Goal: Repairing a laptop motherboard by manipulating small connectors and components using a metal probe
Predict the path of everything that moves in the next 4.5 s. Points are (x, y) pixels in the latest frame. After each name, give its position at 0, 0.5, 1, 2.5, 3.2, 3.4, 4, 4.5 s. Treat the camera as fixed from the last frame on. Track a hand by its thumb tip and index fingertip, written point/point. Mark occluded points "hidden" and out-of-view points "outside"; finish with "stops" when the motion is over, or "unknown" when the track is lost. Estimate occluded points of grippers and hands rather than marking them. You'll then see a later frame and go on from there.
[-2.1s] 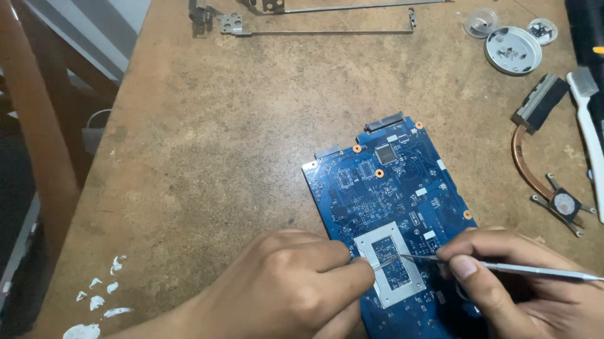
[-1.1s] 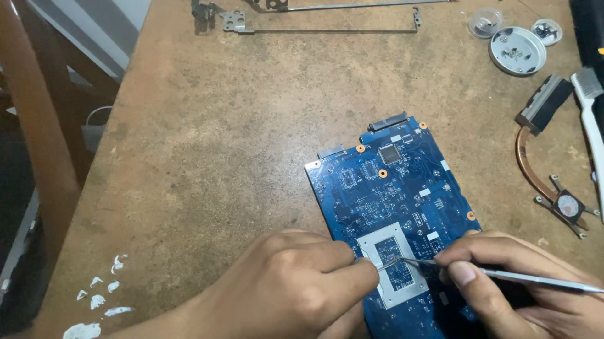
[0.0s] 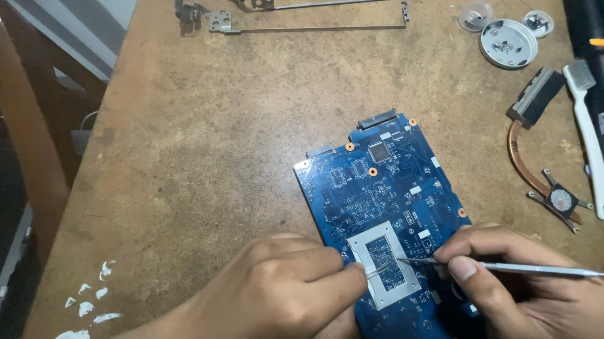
left hand: (356, 276)/(325, 298) (352, 273)/(325, 296) (360, 280)/(327, 293) (343, 272)/(323, 294) (352, 275)/(329, 294) (350, 272)/(327, 293) (357, 275)/(324, 293) (350, 271)/(326, 294)

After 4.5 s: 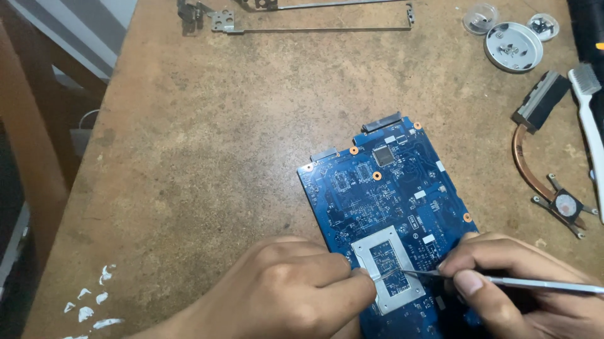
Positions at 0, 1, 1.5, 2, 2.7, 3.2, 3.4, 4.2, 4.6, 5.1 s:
thin metal probe: (506, 282) (511, 283) (510, 282) (508, 283) (508, 287) (507, 286) (508, 280) (488, 267) (478, 278) (479, 268)
metal tweezers: (375, 279) (378, 284) (377, 283) (377, 282) (377, 281) (377, 283) (377, 282) (353, 260) stops
left hand: (354, 278)/(331, 301) (372, 290)/(335, 305) (369, 286)/(331, 305) (359, 282)/(331, 302) (361, 282)/(329, 302) (357, 285)/(329, 303) (356, 280)/(326, 303) (344, 271)/(305, 283) (348, 265)/(326, 287) (346, 273)/(328, 274)
right hand: (465, 271)/(446, 270) (466, 268)/(447, 271) (464, 268)/(444, 270) (463, 268)/(444, 269) (457, 271)/(440, 270) (458, 268)/(440, 271) (463, 265)/(446, 268) (448, 259)/(430, 251) (444, 273)/(421, 264) (439, 260)/(421, 255)

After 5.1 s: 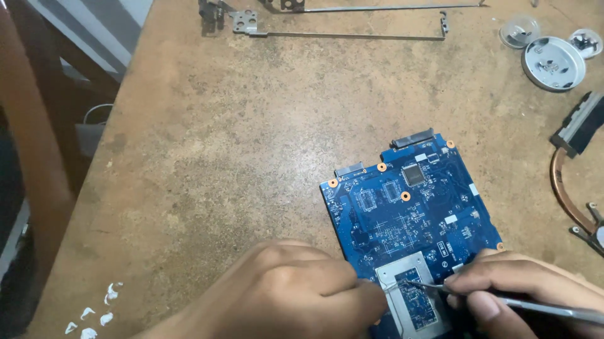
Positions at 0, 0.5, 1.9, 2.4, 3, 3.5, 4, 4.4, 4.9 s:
thin metal probe: (514, 303) (514, 293) (522, 306) (525, 301) (519, 300) (523, 289) (522, 293) (519, 296) (563, 271)
metal tweezers: (385, 291) (398, 288) (392, 289) (385, 297) (388, 298) (387, 300) (386, 297) (388, 296) (375, 299)
left hand: (375, 308)/(355, 307) (370, 330)/(339, 315) (381, 309)/(343, 321) (346, 319)/(341, 323) (344, 318)/(340, 319) (356, 309)/(343, 322) (350, 317)/(355, 316) (349, 319)/(348, 316) (388, 301)/(376, 298)
right hand: (469, 290)/(448, 283) (480, 281)/(457, 273) (467, 292)/(440, 287) (462, 288)/(443, 280) (460, 286)/(439, 281) (463, 278)/(443, 272) (462, 282)/(443, 274) (462, 285)/(442, 276) (536, 260)/(509, 252)

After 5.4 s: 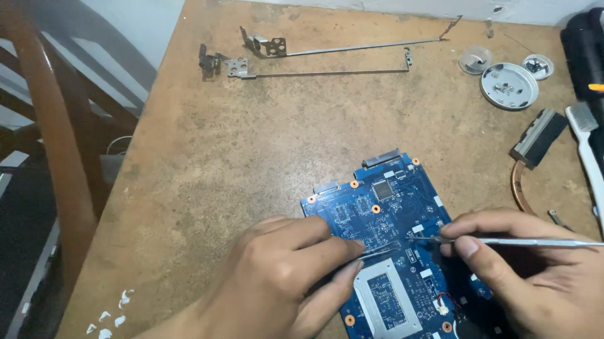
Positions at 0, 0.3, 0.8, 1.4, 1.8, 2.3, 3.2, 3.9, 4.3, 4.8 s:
thin metal probe: (508, 242) (500, 244) (493, 241) (493, 243) (489, 241) (488, 243) (490, 239) (491, 243) (490, 244) (491, 237)
metal tweezers: (353, 260) (359, 255) (363, 254) stops
right hand: (459, 233)/(446, 231) (451, 238)/(438, 238) (445, 239)/(431, 236) stops

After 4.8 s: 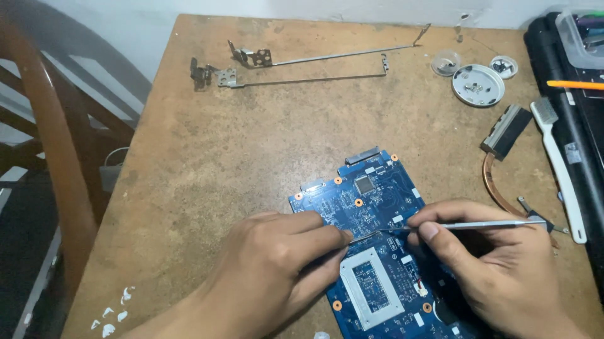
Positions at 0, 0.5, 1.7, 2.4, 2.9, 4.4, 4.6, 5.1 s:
metal tweezers: (348, 244) (347, 246) (338, 254) (345, 252) stops
left hand: (349, 253)/(346, 247) (347, 253)/(343, 250) (349, 257)/(345, 251) (348, 258)/(347, 251) (348, 259)/(345, 252) (347, 262)/(341, 264) stops

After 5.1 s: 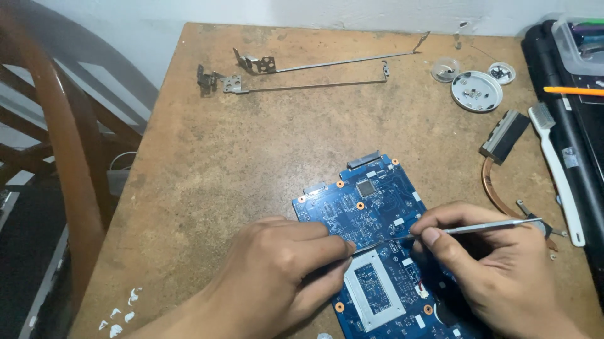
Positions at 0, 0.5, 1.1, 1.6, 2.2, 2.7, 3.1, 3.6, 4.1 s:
thin metal probe: (466, 229) (466, 230) (463, 234) (461, 233) (513, 215) (574, 194) (528, 192) (523, 203) (500, 227)
metal tweezers: (348, 255) (350, 255) (351, 254) (350, 255) (328, 250) (371, 196) (381, 188) (391, 216) (373, 234)
left hand: (350, 260)/(343, 261) (349, 261)/(341, 262) (348, 259)/(341, 262) (349, 262)/(341, 261) (346, 257)/(342, 244) (380, 208)/(380, 195) (390, 199)/(397, 187) (394, 224)/(400, 216) (371, 243)/(381, 236)
right hand: (425, 229)/(414, 235) (423, 230)/(413, 235) (420, 234)/(409, 236) (420, 234)/(408, 235) (476, 211)/(459, 215) (546, 174)/(516, 205) (491, 197)/(471, 204) (489, 211)/(474, 232) (470, 236)/(452, 247)

